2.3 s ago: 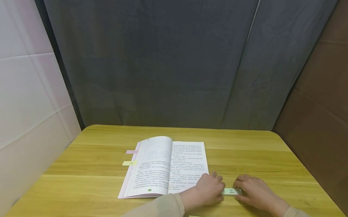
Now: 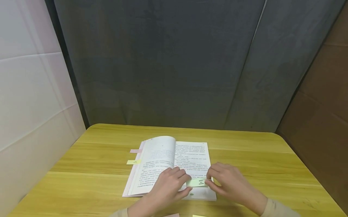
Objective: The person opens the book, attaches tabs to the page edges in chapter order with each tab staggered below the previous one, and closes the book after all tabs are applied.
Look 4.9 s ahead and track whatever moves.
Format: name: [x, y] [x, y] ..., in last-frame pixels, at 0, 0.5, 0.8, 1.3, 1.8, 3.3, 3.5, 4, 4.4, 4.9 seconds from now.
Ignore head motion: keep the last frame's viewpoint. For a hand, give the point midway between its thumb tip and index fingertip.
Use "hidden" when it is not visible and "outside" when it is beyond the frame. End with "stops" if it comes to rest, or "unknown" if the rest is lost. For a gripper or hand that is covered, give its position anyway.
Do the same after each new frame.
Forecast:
pad of green sticky tabs: [196, 183] [196, 183] [195, 183] [199, 182] [217, 194] [241, 216] [238, 216] [233, 216] stops
single green labeled sticky tab: hidden hidden [196, 182] [202, 174] [215, 164] [231, 159] [230, 158] [228, 158] [221, 164] [216, 174]
left hand: [183, 183] [182, 182] [181, 182] [184, 183] [200, 192] outside outside [218, 206] [200, 185] [190, 178]
right hand: [200, 181] [198, 182] [198, 183] [205, 176] [216, 166] [232, 161] [231, 161] [229, 161] [222, 165] [216, 173]

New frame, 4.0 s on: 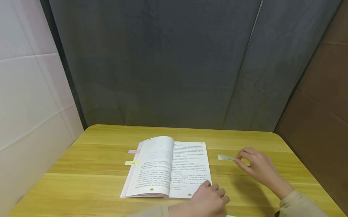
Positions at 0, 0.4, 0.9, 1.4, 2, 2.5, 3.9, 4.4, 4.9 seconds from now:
single green labeled sticky tab: [226, 158] [219, 163] [214, 174] [214, 176] stops
left hand: [216, 206] [198, 185] [188, 178] [195, 181] [201, 186] [201, 186] [199, 187] [180, 181] [152, 179]
right hand: [227, 161] [219, 165] [214, 173] [213, 174] [213, 176] [213, 176] [217, 175] [215, 169] [208, 169]

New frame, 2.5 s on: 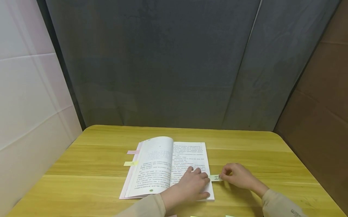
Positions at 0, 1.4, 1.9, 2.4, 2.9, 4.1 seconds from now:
left hand: [201, 187] [199, 188] [180, 181] [151, 180] [142, 187] unknown
right hand: [213, 176] [217, 175] [215, 170] [208, 170] [199, 179] unknown

